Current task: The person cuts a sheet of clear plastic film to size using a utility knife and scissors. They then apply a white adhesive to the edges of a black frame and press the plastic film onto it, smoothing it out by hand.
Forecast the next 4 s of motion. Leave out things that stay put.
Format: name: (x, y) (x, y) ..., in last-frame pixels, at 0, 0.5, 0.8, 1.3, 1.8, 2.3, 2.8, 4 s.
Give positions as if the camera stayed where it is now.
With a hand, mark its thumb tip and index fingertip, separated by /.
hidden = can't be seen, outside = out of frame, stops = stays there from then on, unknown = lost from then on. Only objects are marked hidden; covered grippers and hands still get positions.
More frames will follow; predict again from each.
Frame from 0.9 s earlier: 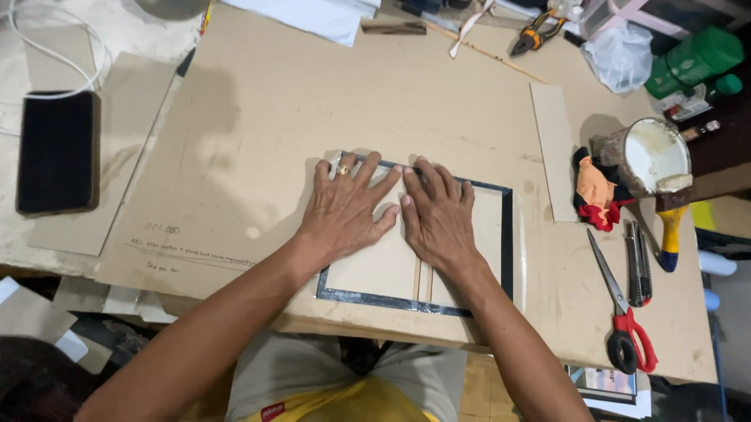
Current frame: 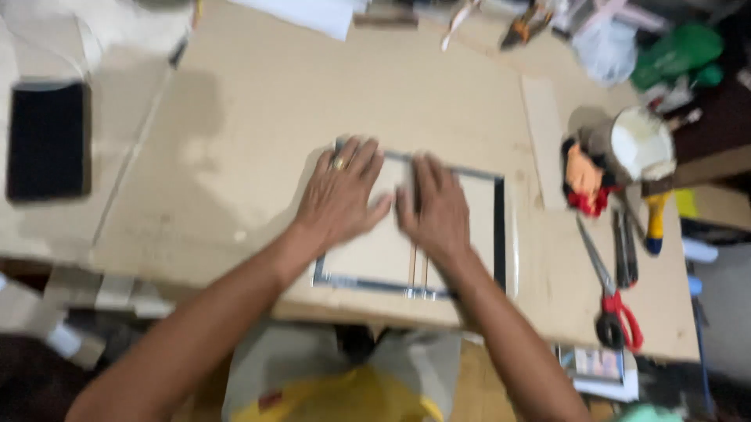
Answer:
black-edged cardboard frame with clear film: (413, 222) (414, 222) (415, 221) (410, 223) (410, 230) (419, 219) (421, 225) (431, 220)
left hand: (390, 195)/(380, 150) (384, 193)/(381, 156) (381, 188)/(381, 156) (387, 184)/(382, 158) (377, 219)/(371, 167) (418, 292)/(412, 223) (458, 305)/(456, 220) (356, 274)/(344, 226)
right hand: (401, 187)/(411, 167) (369, 281)/(367, 226) (360, 270)/(362, 220) (321, 276)/(338, 216) (377, 243)/(374, 214) (429, 286)/(434, 236) (498, 283)/(481, 245) (469, 288)/(475, 300)

